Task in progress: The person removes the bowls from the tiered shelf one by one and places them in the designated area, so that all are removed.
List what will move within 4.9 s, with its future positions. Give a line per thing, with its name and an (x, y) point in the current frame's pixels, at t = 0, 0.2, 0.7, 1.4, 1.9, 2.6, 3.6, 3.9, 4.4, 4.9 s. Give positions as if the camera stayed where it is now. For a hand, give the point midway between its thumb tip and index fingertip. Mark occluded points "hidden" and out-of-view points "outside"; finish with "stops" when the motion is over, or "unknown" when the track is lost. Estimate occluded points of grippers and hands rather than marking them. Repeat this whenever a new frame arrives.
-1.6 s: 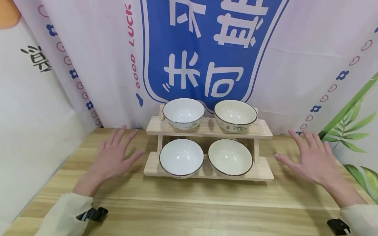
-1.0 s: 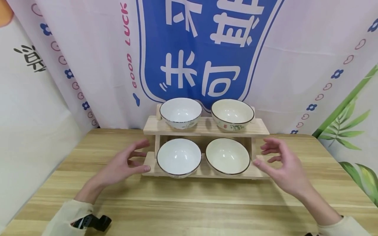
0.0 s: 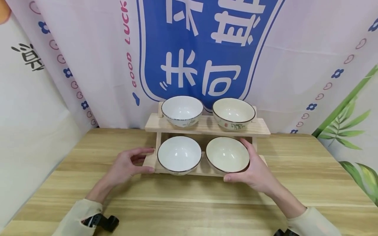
cream bowl with brown rim: (227, 155) (227, 155) (227, 155) (230, 157) (232, 158) (222, 172) (194, 202) (184, 207) (170, 209) (160, 207)
right hand: (227, 154) (226, 154) (225, 155) (228, 156) (229, 157) (220, 171) (195, 198) (184, 202) (171, 203) (161, 203)

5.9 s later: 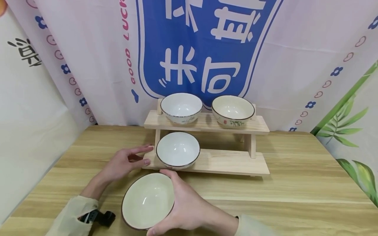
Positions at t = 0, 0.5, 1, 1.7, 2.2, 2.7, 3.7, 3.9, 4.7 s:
right hand: (149, 196) (146, 195) (144, 194) (145, 197) (146, 195) (141, 192) (168, 155) (175, 150) (181, 149)

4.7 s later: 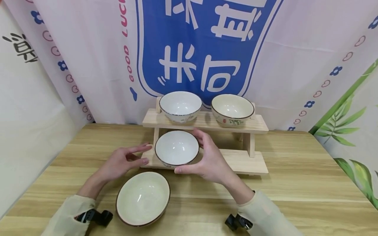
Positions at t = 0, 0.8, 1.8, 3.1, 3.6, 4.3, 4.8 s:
white bowl with dark rim: (177, 149) (176, 149) (178, 150) (188, 164) (189, 172) (199, 188) (198, 193)
right hand: (180, 148) (176, 149) (177, 149) (187, 163) (188, 172) (198, 186) (198, 191)

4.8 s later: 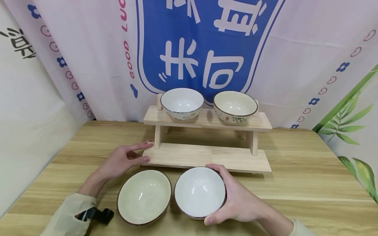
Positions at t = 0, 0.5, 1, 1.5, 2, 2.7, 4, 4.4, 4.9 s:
right hand: (200, 190) (199, 194) (199, 195) (197, 194) (200, 188) (223, 152) (242, 108) (238, 106) (235, 106)

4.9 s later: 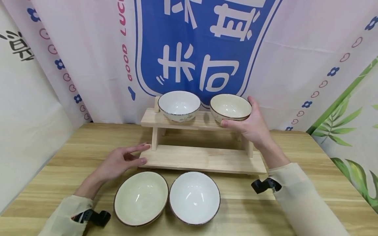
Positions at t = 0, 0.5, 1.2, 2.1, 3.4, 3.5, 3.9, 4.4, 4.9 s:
cream bowl with floral pattern: (230, 109) (231, 109) (233, 112) (236, 123) (242, 167) (243, 171) (246, 184) (248, 194) (246, 199)
right hand: (231, 108) (229, 107) (231, 110) (237, 121) (242, 167) (244, 171) (248, 182) (249, 192) (248, 196)

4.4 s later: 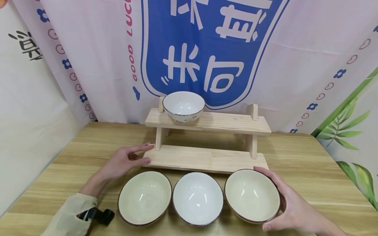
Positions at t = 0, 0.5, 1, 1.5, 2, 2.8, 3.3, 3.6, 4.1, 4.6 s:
cream bowl with floral pattern: (252, 196) (250, 201) stops
right hand: (253, 194) (252, 197) (252, 199) (250, 202) (250, 197) (234, 149) (220, 115) (209, 110) (197, 106) (188, 102)

